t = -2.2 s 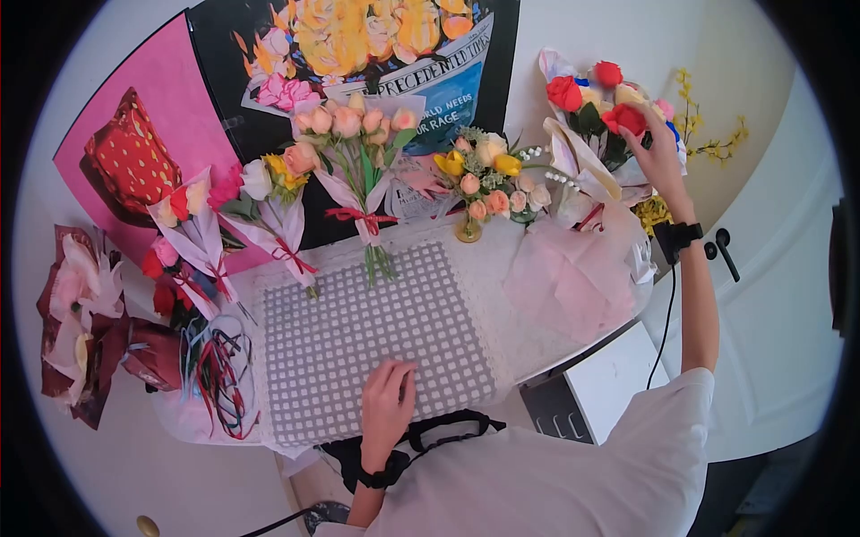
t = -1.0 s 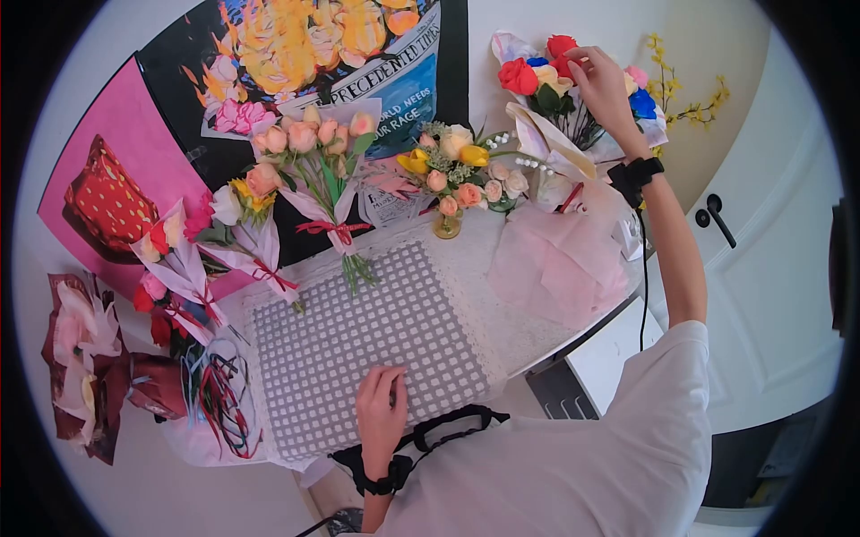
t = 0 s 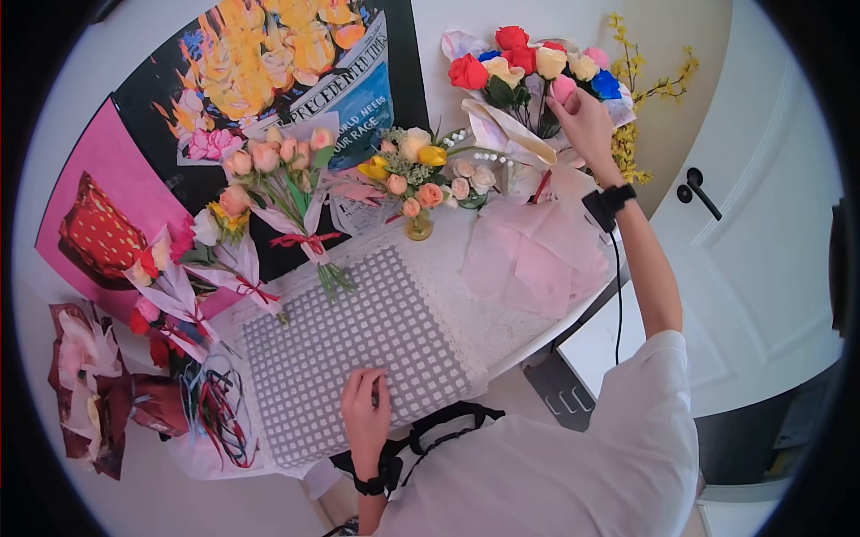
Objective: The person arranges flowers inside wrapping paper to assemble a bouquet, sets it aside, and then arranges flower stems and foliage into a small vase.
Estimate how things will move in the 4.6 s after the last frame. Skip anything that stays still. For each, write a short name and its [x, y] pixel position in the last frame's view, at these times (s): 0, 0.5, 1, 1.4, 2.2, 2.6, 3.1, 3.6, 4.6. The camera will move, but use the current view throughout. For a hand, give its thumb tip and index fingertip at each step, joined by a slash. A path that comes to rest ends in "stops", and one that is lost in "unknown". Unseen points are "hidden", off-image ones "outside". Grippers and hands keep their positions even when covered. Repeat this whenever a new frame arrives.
pink rose: [563, 89] [555, 80] [546, 78] [543, 75] [553, 80] stops
left hand: [381, 383]/[383, 374] [377, 382]/[380, 373] [378, 381]/[381, 372] [377, 383]/[380, 373] [379, 384]/[380, 375] [377, 383]/[378, 375] [335, 385]/[341, 378] [290, 389]/[302, 384] [278, 301]/[275, 320]
right hand: [552, 105]/[569, 112] [544, 88]/[559, 97] [536, 84]/[552, 81] [528, 95]/[542, 91] [539, 111]/[554, 119] [561, 135]/[582, 155] [410, 364]/[432, 377] [301, 296]/[319, 311] [314, 312]/[325, 330]

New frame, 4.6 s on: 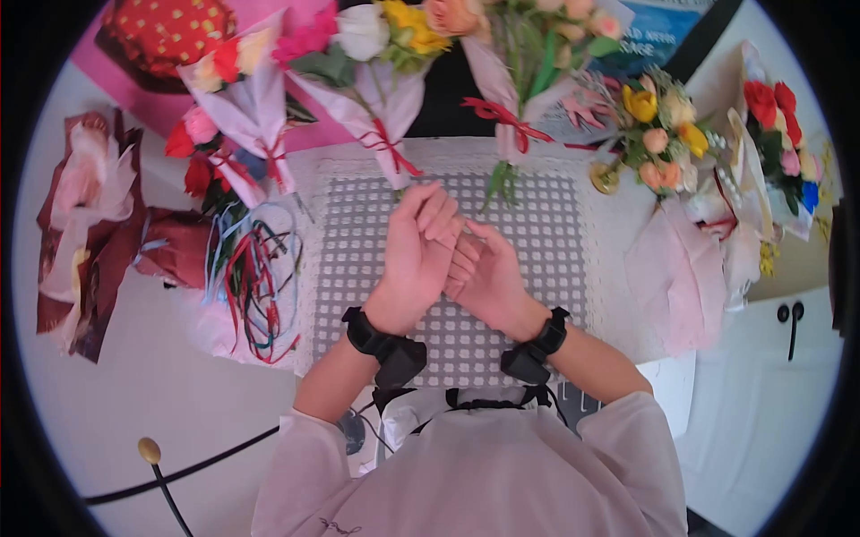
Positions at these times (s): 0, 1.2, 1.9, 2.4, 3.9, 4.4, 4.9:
small amber glass vase: [606, 176] [606, 176] [605, 179] [612, 199] [511, 280] [508, 303] [506, 324]
bunch of peach and yellow flowers with foliage: [661, 136] [661, 136] [665, 140] [683, 144] [561, 189] [574, 207] [586, 200]
yellow tulip head: [693, 138] [693, 138] [695, 138] [721, 145] [622, 186] [646, 215] [665, 223]
left hand: [434, 185]/[419, 212] [501, 234]/[479, 237] [506, 235]/[482, 240] [517, 243]/[491, 246] [527, 282]/[530, 235] [530, 295]/[530, 283] [530, 312]/[530, 302]
right hand: [472, 220]/[481, 254] [623, 180]/[631, 170] [620, 152]/[623, 140] [633, 160]/[625, 158] [490, 238]/[485, 249] [497, 248]/[500, 281] [515, 233]/[498, 292]

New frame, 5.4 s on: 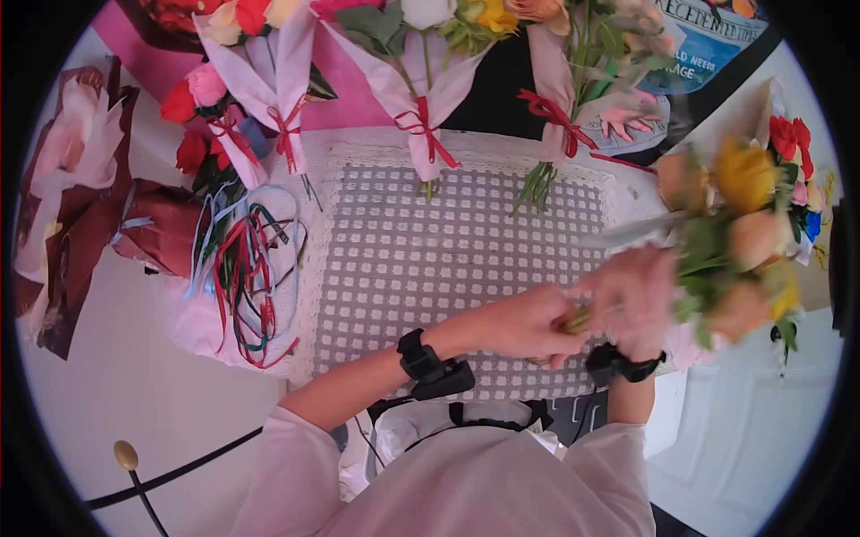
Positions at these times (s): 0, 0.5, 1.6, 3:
small amber glass vase: [562, 336] [543, 265] [528, 256] [516, 269]
bunch of peach and yellow flowers with foliage: [719, 248] [728, 234] [656, 263] [636, 272]
yellow tulip head: [782, 291] [674, 421] hidden hidden
left hand: [588, 337]/[567, 346] [559, 271]/[544, 281] [559, 259]/[525, 273] [555, 241]/[533, 263]
right hand: [673, 256]/[638, 288] [682, 234]/[671, 294] [627, 290]/[624, 301] [654, 309]/[648, 340]

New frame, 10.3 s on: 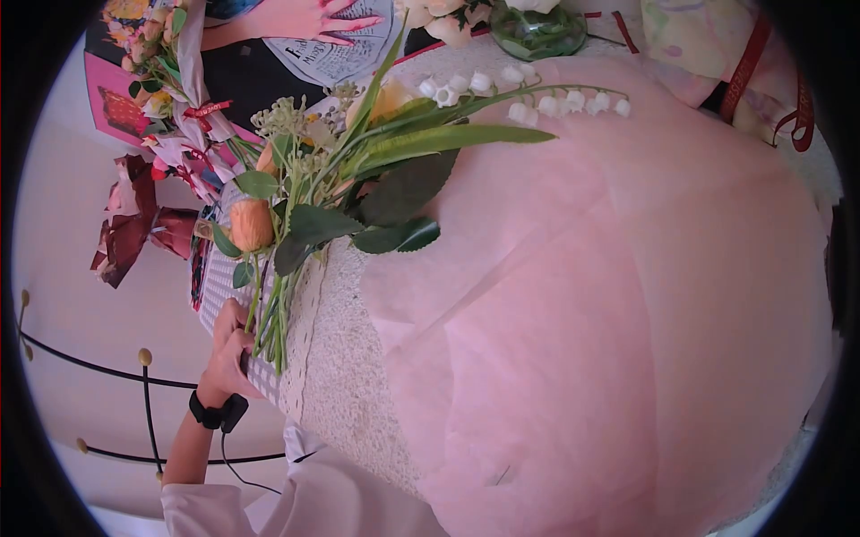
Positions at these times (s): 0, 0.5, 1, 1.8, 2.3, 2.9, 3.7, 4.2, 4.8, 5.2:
yellow tulip head: hidden hidden hidden [200, 331] [203, 334] [205, 326] [201, 310] [200, 330] [200, 334] [206, 338]
left hand: [284, 378]/[245, 348] [272, 404]/[240, 355] [250, 397]/[234, 349] [205, 343]/[207, 321] [207, 348]/[207, 313] [205, 335]/[200, 311] [208, 326]/[192, 305] [207, 344]/[191, 321] [205, 345]/[193, 325] [212, 351]/[197, 329]

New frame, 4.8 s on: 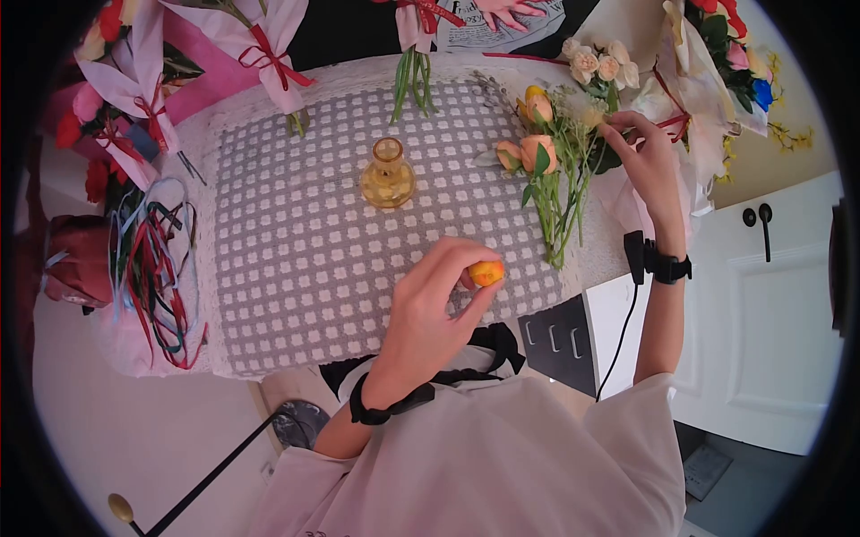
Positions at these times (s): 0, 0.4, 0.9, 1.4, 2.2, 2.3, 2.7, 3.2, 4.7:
right hand: [606, 130]/[612, 121] [607, 124]/[605, 120] [614, 122]/[611, 116] [615, 116]/[610, 114] [623, 110]/[618, 113] [624, 109]/[619, 114] [642, 150]/[644, 142] [530, 284]/[538, 269] [505, 275]/[509, 264]

